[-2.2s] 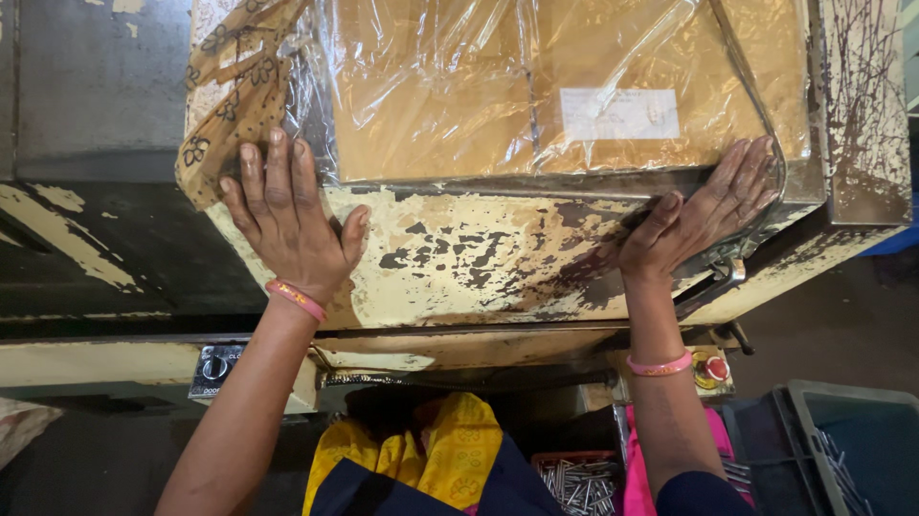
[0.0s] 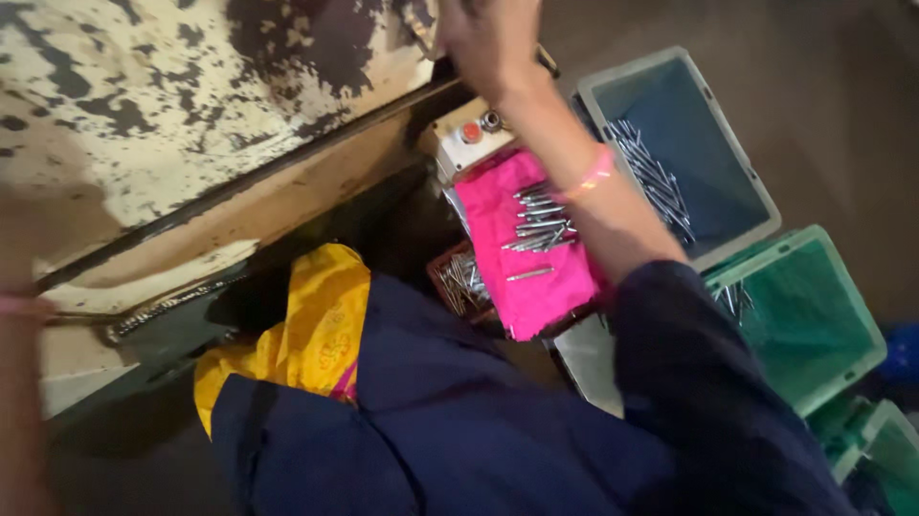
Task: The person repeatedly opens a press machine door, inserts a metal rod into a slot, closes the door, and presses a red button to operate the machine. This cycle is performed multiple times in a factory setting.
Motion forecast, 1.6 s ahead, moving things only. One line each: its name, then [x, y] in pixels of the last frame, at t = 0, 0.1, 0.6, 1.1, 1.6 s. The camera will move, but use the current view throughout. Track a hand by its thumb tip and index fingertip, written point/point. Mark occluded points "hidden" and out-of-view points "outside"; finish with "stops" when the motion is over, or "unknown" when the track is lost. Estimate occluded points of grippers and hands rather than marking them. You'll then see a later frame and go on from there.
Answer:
sliding machine door with plastic-covered window: [187, 86] [187, 86] [174, 102] [181, 105] [117, 148]

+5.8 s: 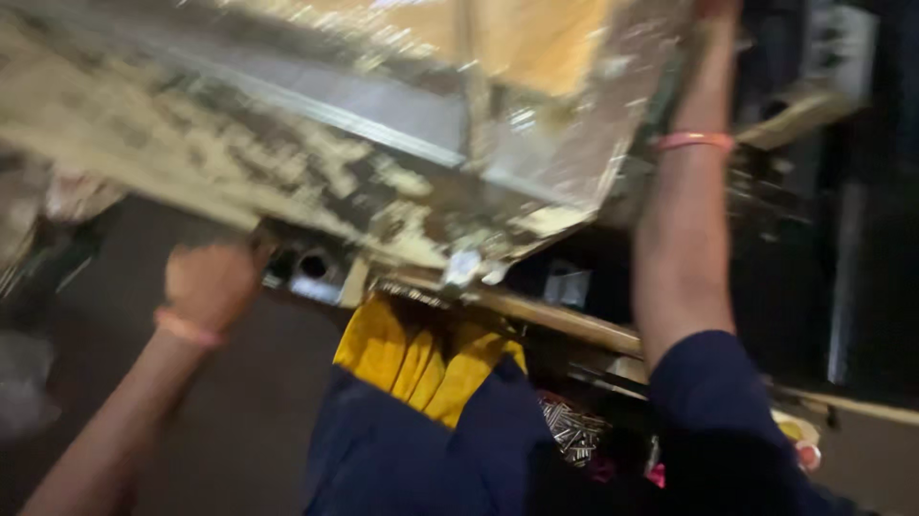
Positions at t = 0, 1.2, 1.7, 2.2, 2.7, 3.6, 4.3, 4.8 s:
sliding machine door with plastic-covered window: [330, 115] [330, 115] [330, 115] [452, 181] [497, 255] [526, 268] [659, 330] [752, 262]
metal rod: hidden hidden [696, 203] outside outside hidden outside outside
left hand: [265, 253]/[239, 267] [259, 252]/[251, 237] [391, 261]/[379, 239] [441, 299]/[482, 270] [441, 312]/[477, 273] [532, 338]/[525, 271] [819, 486]/[849, 400] [729, 368]/[823, 335]

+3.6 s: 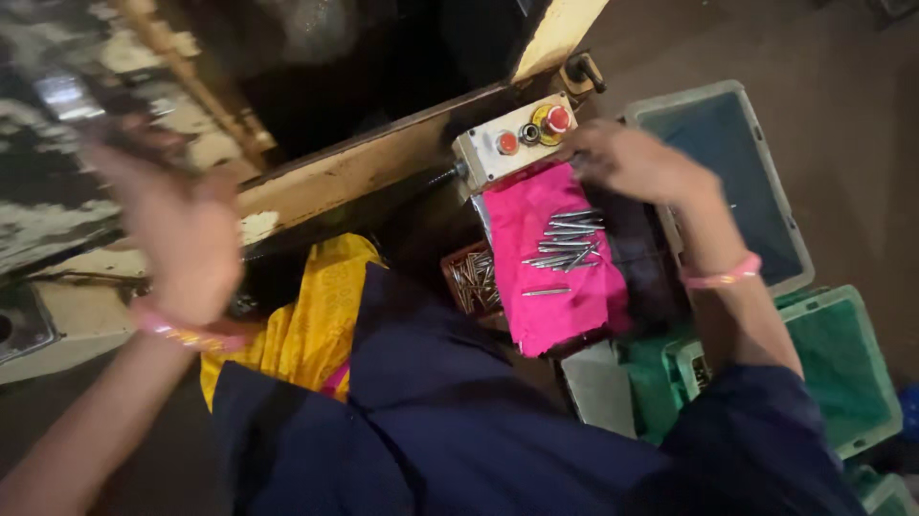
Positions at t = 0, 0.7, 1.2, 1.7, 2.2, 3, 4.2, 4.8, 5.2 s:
sliding machine door with plastic-covered window: [101, 115] [263, 67] outside stops
left hand: [216, 185]/[118, 123] [538, 110]/[491, 18] [323, 45]/outside outside outside outside outside outside outside
right hand: [590, 175]/[573, 148] [541, 218]/[534, 202] [542, 44]/outside outside outside outside outside outside outside

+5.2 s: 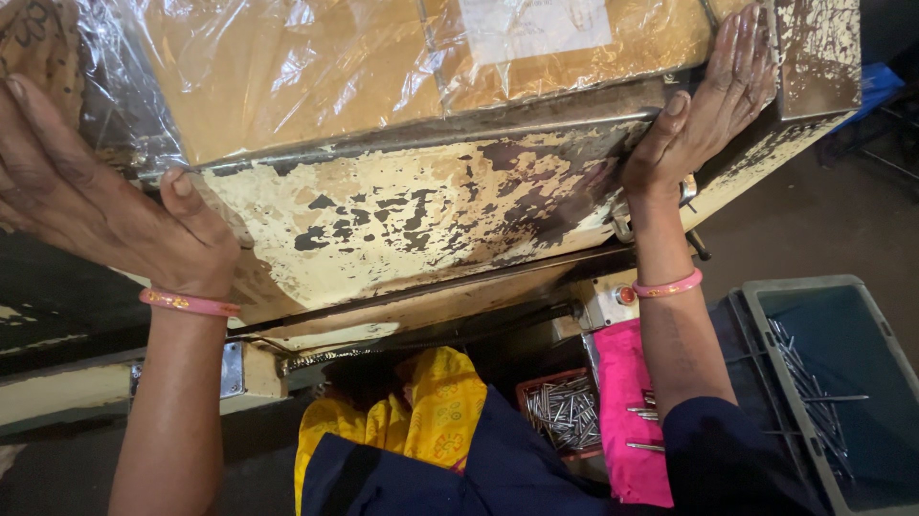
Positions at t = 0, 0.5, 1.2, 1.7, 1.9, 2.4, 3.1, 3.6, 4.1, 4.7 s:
sliding machine door with plastic-covered window: [441, 126] [441, 126] [441, 126] [441, 126] [441, 126] [441, 126] [441, 126] [441, 126] [441, 126] [461, 240]
right hand: [684, 99]/[735, 19] [686, 97]/[735, 16] [684, 96]/[733, 14] [686, 97]/[732, 13] [687, 97]/[734, 16] [686, 94]/[738, 11] [684, 89]/[735, 7] [640, 100]/[643, 112] [646, 273]/[648, 261] [668, 361]/[658, 352]

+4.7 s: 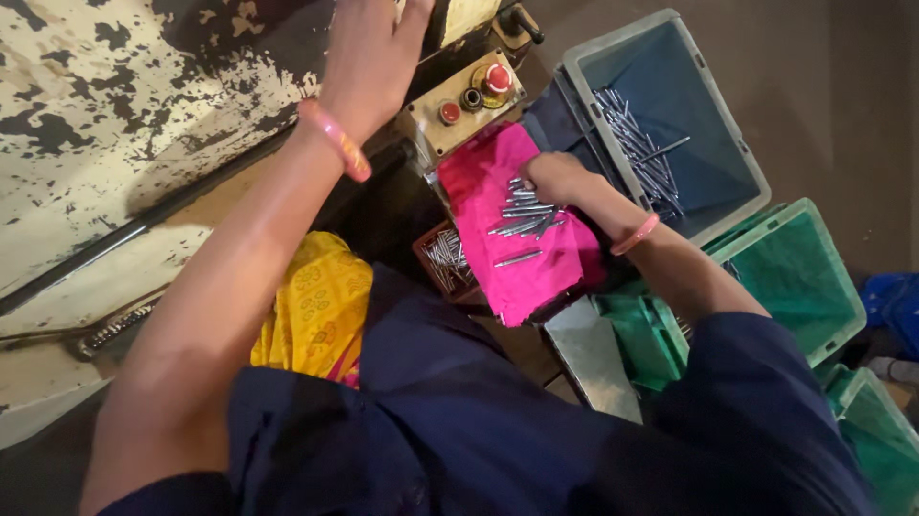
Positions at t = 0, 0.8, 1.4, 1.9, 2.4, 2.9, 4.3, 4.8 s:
sliding machine door with plastic-covered window: [165, 100] [24, 47] outside outside outside outside outside outside
metal rod: [526, 186] [503, 96] [256, 30] outside outside outside hidden hidden
left hand: outside outside outside outside outside/[10, 249] outside outside outside
right hand: [542, 192]/[532, 185] [510, 88]/[498, 80] outside/[249, 10] outside outside outside outside unknown

